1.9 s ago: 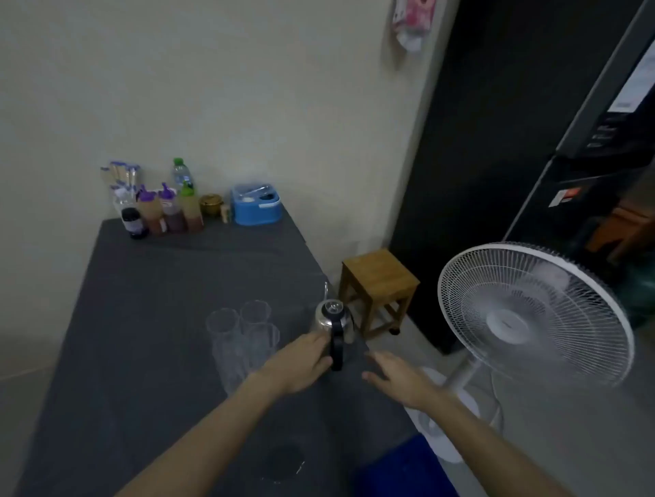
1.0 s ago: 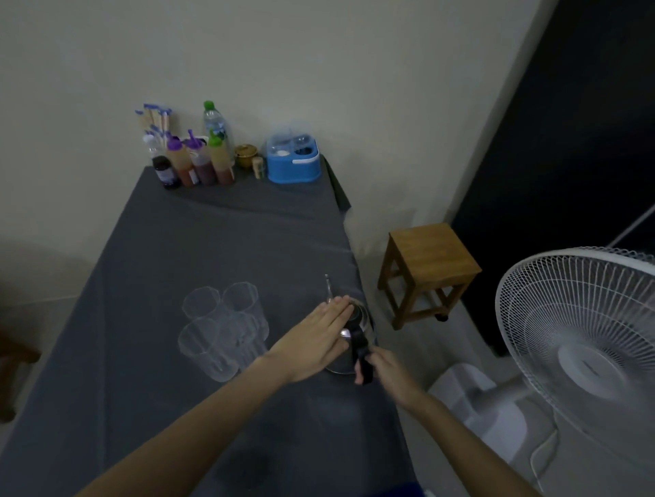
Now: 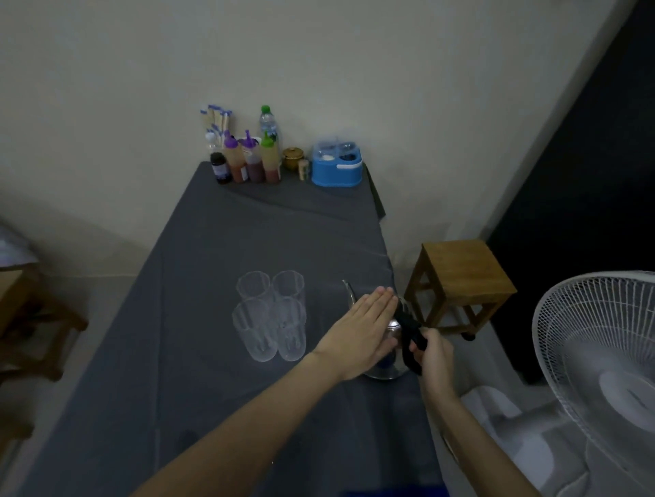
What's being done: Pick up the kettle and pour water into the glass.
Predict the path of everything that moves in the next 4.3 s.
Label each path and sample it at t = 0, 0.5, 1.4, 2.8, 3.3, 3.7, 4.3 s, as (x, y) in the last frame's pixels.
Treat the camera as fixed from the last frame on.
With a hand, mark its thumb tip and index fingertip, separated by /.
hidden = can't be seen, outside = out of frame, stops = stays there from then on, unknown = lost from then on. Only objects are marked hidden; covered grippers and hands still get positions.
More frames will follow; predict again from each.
steel gooseneck kettle with black handle: (390, 342) (360, 352) (360, 349) (363, 335) (367, 333) (371, 331) (372, 329)
left hand: (396, 335)/(394, 294) (358, 338)/(351, 291) (341, 334)/(334, 286) (343, 327)/(325, 278) (346, 325)/(327, 276) (340, 320)/(328, 274) (339, 316)/(327, 272)
right hand: (421, 336)/(411, 342) (393, 322)/(383, 337) (380, 298)/(374, 320) (370, 279)/(371, 310) (372, 277)/(374, 307) (374, 276)/(376, 305) (375, 272)/(377, 303)

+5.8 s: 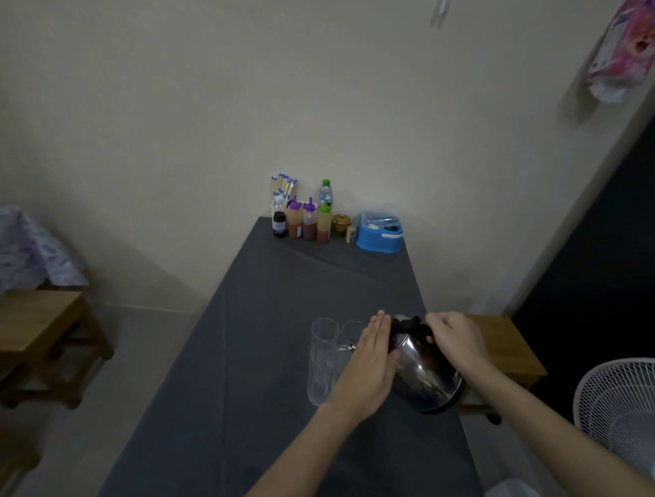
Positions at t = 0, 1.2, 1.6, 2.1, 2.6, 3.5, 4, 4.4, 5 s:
steel gooseneck kettle with black handle: (424, 367) (426, 354) (426, 354) (426, 350) (425, 349) (422, 354) (422, 368) (434, 347) (439, 332)
left hand: (402, 347)/(386, 312) (396, 342)/(383, 307) (395, 342)/(380, 307) (392, 340)/(379, 304) (391, 342)/(378, 306) (387, 341)/(377, 305) (407, 335)/(405, 309) (418, 314)/(414, 293) (409, 316)/(400, 290)
right hand: (427, 317)/(433, 343) (420, 300)/(435, 326) (419, 301)/(432, 327) (418, 298)/(427, 320) (415, 296)/(430, 323) (417, 304)/(425, 331) (444, 326)/(438, 341) (454, 310)/(452, 327) (437, 290)/(445, 312)

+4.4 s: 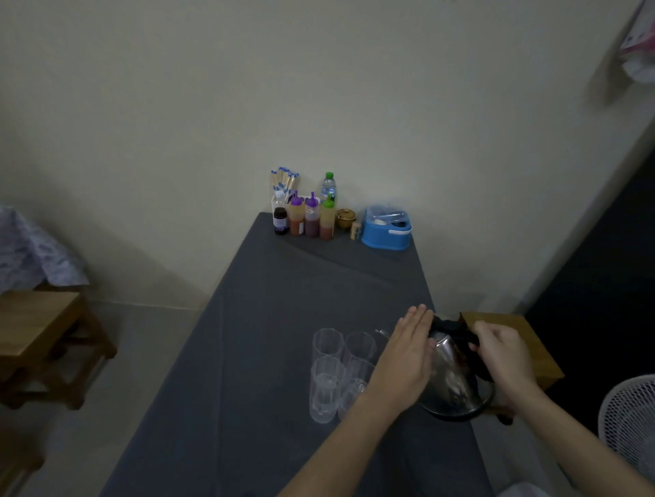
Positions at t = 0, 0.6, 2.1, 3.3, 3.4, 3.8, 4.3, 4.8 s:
steel gooseneck kettle with black handle: (451, 372) (457, 354) (451, 337) (457, 354) (457, 360) (434, 349) (409, 336) (406, 327)
left hand: (434, 336)/(427, 308) (422, 334)/(411, 304) (414, 327)/(397, 294) (424, 331)/(410, 300) (422, 332)/(413, 300) (402, 322)/(395, 290) (373, 322)/(359, 289) (372, 321)/(353, 289)
right hand: (474, 328)/(472, 349) (454, 304)/(464, 330) (434, 283)/(450, 308) (453, 301)/(461, 329) (458, 308)/(463, 336) (441, 300)/(444, 326) (398, 284)/(400, 308) (386, 275)/(394, 298)

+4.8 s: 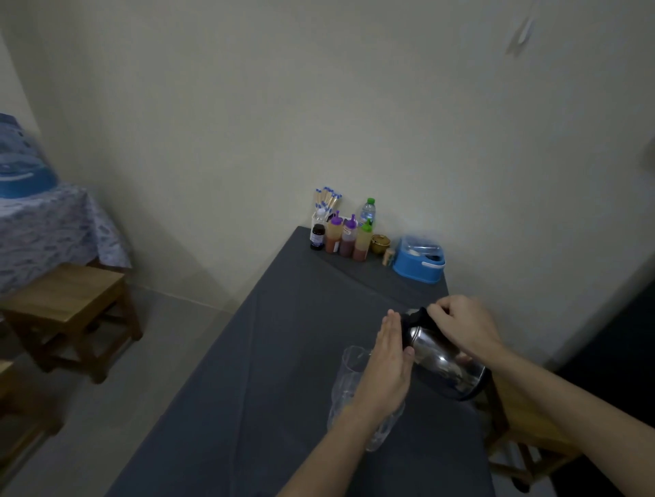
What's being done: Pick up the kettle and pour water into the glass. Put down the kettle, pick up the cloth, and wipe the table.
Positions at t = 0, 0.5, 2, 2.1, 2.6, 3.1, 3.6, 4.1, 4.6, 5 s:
steel gooseneck kettle with black handle: (443, 357) (436, 348) (425, 343) (427, 343) (427, 352) (455, 408) (472, 461) (465, 438) (466, 441) (456, 435)
left hand: (411, 345)/(394, 311) (406, 344)/(385, 309) (395, 349)/(369, 315) (397, 349)/(371, 314) (402, 344)/(387, 308) (468, 378)/(466, 346) (491, 436)/(495, 405) (474, 424)/(480, 394) (480, 447)/(482, 412) outside
right hand: (429, 303)/(434, 327) (415, 299)/(426, 320) (399, 301)/(414, 318) (401, 301)/(415, 317) (421, 307)/(432, 331) (498, 386)/(485, 398) (514, 457)/(508, 461) (495, 445)/(493, 450) (492, 481)/(490, 479) outside

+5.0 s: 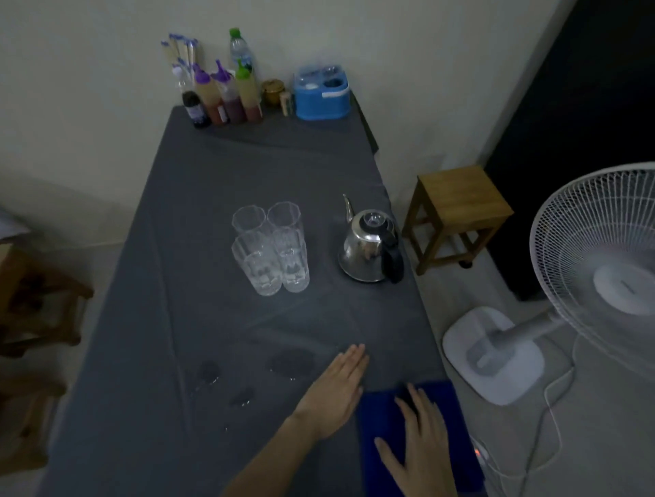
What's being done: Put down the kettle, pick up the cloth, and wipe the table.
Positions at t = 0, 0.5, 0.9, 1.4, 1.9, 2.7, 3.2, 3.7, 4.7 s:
blue cloth: (418, 441) (378, 448) (342, 401) (303, 339) (211, 391) (256, 403) (135, 377) (148, 431) (301, 427)
left hand: (361, 386)/(365, 365) (312, 451)/(316, 414) (191, 487)/(201, 449) (139, 439)/(135, 406) stops
right hand: (375, 432)/(391, 400) (370, 431)/(397, 394) (356, 379)/(369, 348) (323, 316)/(332, 298) (266, 373)/(269, 353) (311, 415)/(296, 387) (189, 378)/(191, 352) (209, 447)/(192, 424) (329, 419)/(353, 381)

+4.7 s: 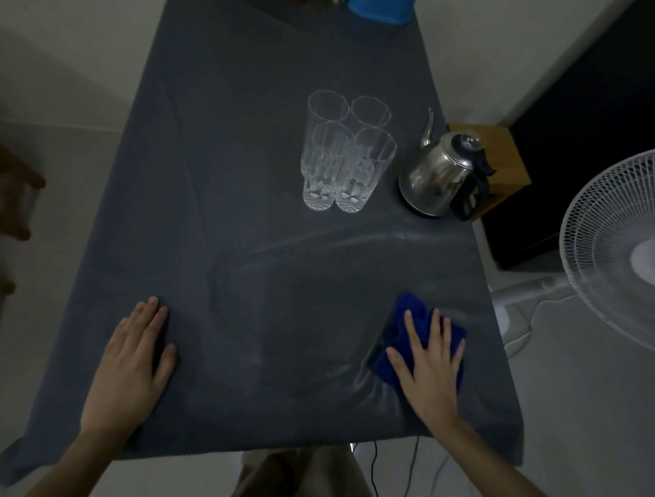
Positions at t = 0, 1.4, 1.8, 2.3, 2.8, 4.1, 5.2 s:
blue cloth: (420, 344) (429, 349) (260, 361) (446, 341) (376, 309) (274, 303) (225, 319)
right hand: (391, 344)/(410, 312) (415, 371)/(416, 326) (246, 373)/(227, 344) (443, 358)/(441, 326) (365, 317)/(360, 291) (257, 314)/(247, 293) (219, 341)/(187, 329)

